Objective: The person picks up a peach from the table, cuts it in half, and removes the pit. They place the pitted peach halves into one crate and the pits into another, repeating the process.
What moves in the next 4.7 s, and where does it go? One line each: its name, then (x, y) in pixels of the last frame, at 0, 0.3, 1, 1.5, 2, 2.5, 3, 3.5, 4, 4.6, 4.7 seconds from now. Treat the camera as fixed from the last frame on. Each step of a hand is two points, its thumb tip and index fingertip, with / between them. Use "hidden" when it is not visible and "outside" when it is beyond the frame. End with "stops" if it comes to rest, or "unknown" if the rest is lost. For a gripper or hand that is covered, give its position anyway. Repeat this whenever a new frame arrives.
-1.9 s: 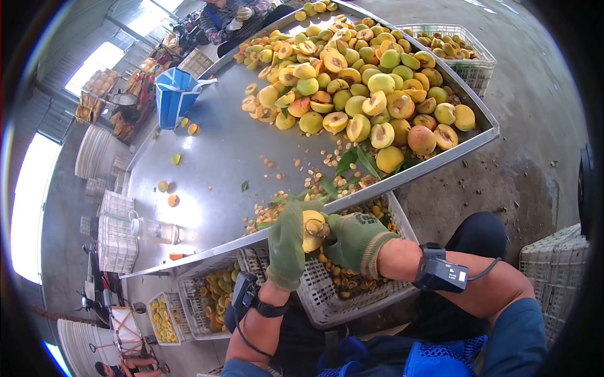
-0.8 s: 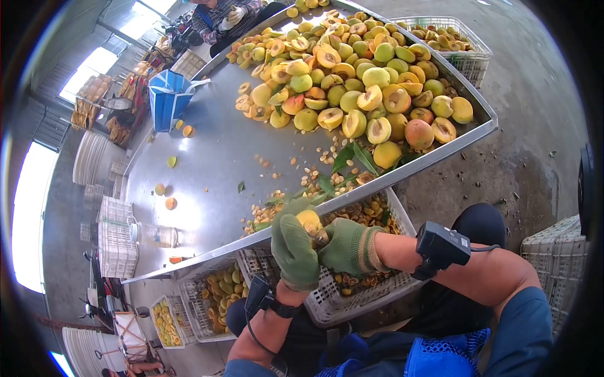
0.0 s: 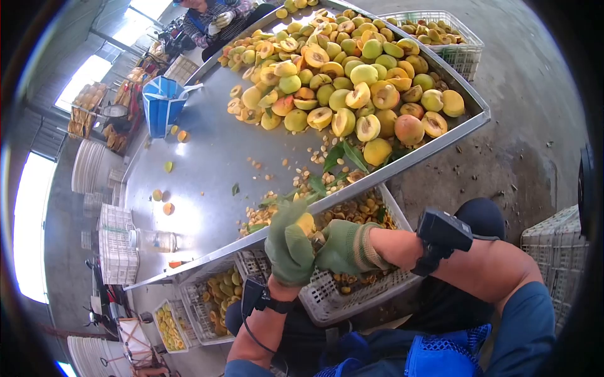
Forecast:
small metal pitting knife: (318, 238) (315, 236) (316, 238) (319, 240) (318, 247) (320, 256) (323, 286) (325, 319) hidden hidden hidden
yellow peach half: (305, 225) (304, 228) (303, 224) (311, 226) (314, 232) (317, 240) (321, 265) (317, 305) (278, 273) (217, 301) hidden
left hand: (286, 224)/(296, 205) (273, 219)/(294, 207) (292, 237)/(295, 206) (296, 228)/(303, 206) (300, 228)/(313, 213) (305, 242)/(316, 223) (307, 271)/(318, 248) (289, 307)/(317, 278) (245, 258)/(282, 243) (223, 298)/(217, 295) (218, 301)/(211, 300)
right hand: (314, 259)/(317, 257) (313, 254)/(316, 251) (323, 262)/(325, 263) (319, 265)/(329, 270) (322, 272)/(327, 278) (327, 276)/(333, 286) (332, 301)/(348, 308) (330, 334)/(331, 349) (318, 288)/(339, 313) (329, 300)/(346, 300) (331, 294)/(351, 287)

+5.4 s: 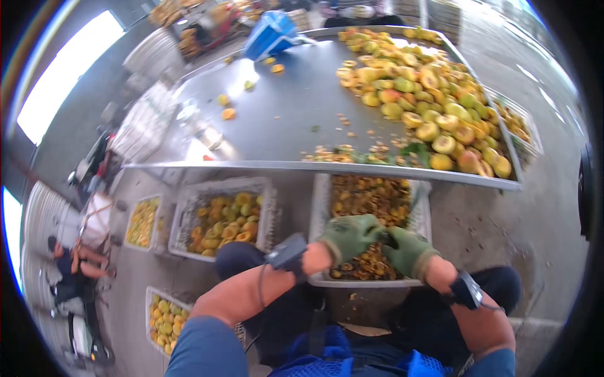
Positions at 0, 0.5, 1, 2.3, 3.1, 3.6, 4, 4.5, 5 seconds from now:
small metal pitting knife: hidden hidden (450, 180) (487, 139) (463, 127) (474, 123) (443, 122) (387, 156) (369, 156)
yellow-green peach half: hidden hidden hidden (449, 130) (444, 129) (459, 131) (409, 128) (368, 150) (356, 152)
left hand: (380, 233)/(377, 228) (370, 208)/(369, 193) (425, 126)/(426, 106) (444, 117)/(444, 116) (443, 117)/(444, 121) (452, 104)/(461, 125) (398, 105)/(416, 119) (351, 128)/(371, 141) (345, 135)/(360, 140)
right hand: (383, 248)/(384, 240) (400, 226)/(406, 223) (444, 188)/(447, 181) (486, 144)/(487, 143) (460, 127)/(455, 133) (468, 129)/(459, 126) (440, 131)/(437, 133) (384, 164)/(390, 162) (366, 165)/(374, 158)

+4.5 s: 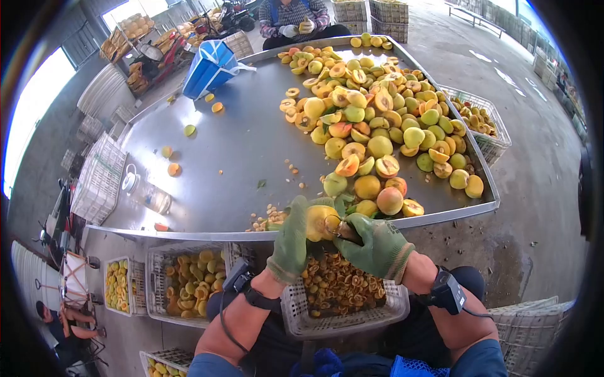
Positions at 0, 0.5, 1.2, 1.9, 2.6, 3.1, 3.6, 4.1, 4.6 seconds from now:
small metal pitting knife: (343, 229) (323, 236) (325, 248) (328, 259) (334, 264) (342, 288) (344, 291) (346, 295) (348, 298)
yellow-green peach half: (321, 222) (307, 230) (323, 232) (326, 244) (321, 252) (329, 279) (340, 286) stops
left hand: (297, 204)/(324, 206) (292, 215)/(311, 211) (313, 222)/(322, 217) (320, 233)/(329, 229) (324, 249)/(330, 233) (338, 276)/(346, 261) (350, 284)/(354, 266) (354, 288)/(357, 269) (350, 293)/(359, 261)
right hand: (341, 242)/(348, 234) (320, 246)/(329, 237) (327, 257)/(334, 244) (324, 267)/(330, 264) (325, 277)/(329, 288) (337, 310)/(337, 315) (340, 299)/(335, 298) (347, 314)/(341, 318) (345, 323)/(341, 326)

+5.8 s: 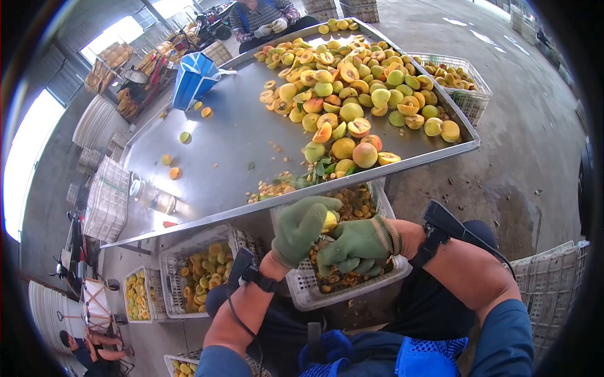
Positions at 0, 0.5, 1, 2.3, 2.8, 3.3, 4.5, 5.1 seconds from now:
small metal pitting knife: hidden hidden hidden (329, 177) (324, 182) (321, 188) (321, 200) (321, 190)
yellow-green peach half: (327, 221) (282, 215) hidden hidden hidden hidden hidden hidden
green-skinned peach half: (314, 152) (314, 152) (314, 152) (312, 171) (316, 173) (313, 170) (313, 183) (314, 178)
left hand: (324, 210)/(332, 204) (256, 191)/(295, 190) (218, 233)/(206, 229) (319, 170)/(323, 159) (306, 166)/(318, 160) (299, 163)/(312, 161) (302, 164)/(320, 173) (302, 169)/(314, 165)
right hand: (324, 263)/(327, 272) (321, 251)/(345, 287) (354, 270)/(370, 262) (327, 186)/(335, 186) (323, 198)/(320, 182) (314, 206)/(312, 206) (320, 215)/(314, 210) (321, 211)/(318, 223)

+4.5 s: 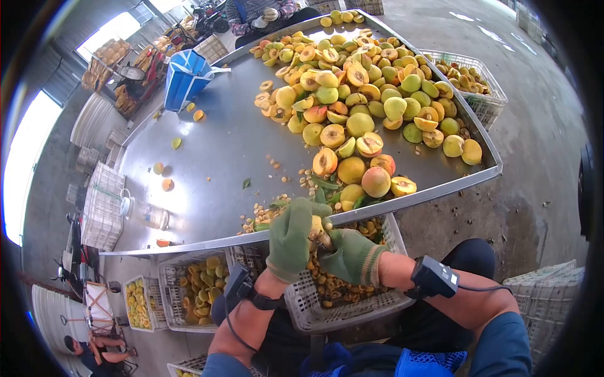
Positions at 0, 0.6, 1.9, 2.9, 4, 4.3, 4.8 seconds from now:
small metal pitting knife: (324, 238) (325, 244) (331, 333) (352, 302) (325, 212) (320, 224) (322, 239)
green-skinned peach half: (315, 227) (316, 228) (313, 288) hidden hidden hidden hidden
orange-red peach half: (325, 162) (325, 162) (325, 162) (325, 162) (299, 214) (310, 221) (313, 222)
left hand: (302, 205)/(324, 213) (302, 220)/(316, 209) (279, 272)/(324, 263) (306, 174)/(286, 159) (280, 195)/(302, 187) (294, 203)/(309, 195) (297, 213)/(307, 200)
right hand: (322, 255)/(316, 248) (324, 272)/(320, 283) (334, 342)/(332, 365) (340, 320)/(355, 303) (322, 221)/(329, 217) (317, 244)/(319, 231) (314, 260)/(318, 267)

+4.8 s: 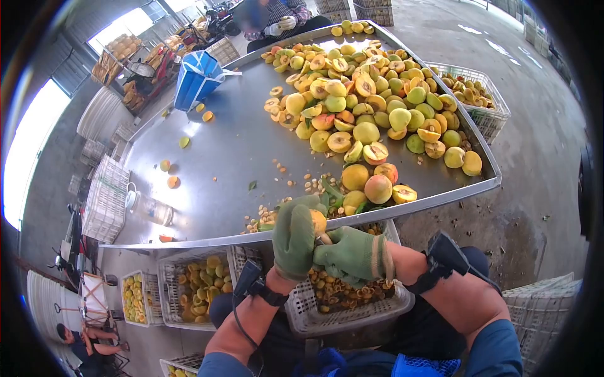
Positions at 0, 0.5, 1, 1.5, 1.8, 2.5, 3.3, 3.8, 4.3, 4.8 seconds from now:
small metal pitting knife: (325, 239) (317, 267) (323, 307) (436, 212) (434, 193) (433, 163) (385, 185) (402, 160) (349, 220) (338, 235)
orange-red peach half: (317, 222) (323, 249) (272, 285) hidden hidden hidden hidden hidden hidden hidden
pink-blushed yellow peach: (378, 188) (378, 188) (378, 188) (378, 188) (378, 188) (388, 175) (340, 203) (323, 207) (316, 219) (328, 231)
greenish peach half: hidden hidden hidden hidden hidden hidden (363, 197) (391, 185) (415, 175) (415, 175)
left hand: (303, 213)/(313, 202) (306, 233)/(329, 225) (245, 266)/(279, 256) (257, 249)/(249, 233) (365, 202)/(351, 188) (384, 191)/(393, 161) (351, 220)/(347, 178) (323, 209)/(327, 178) (317, 226)/(318, 195) (319, 215)/(336, 204)
right hand: (316, 258)/(320, 266) (324, 274)/(337, 295) (329, 294)/(335, 330) (420, 223)/(406, 229) (422, 201)/(418, 205) (414, 169)/(416, 179) (366, 189)/(368, 206) (384, 166)/(392, 166) (338, 234)/(357, 229) (334, 248)/(345, 241)

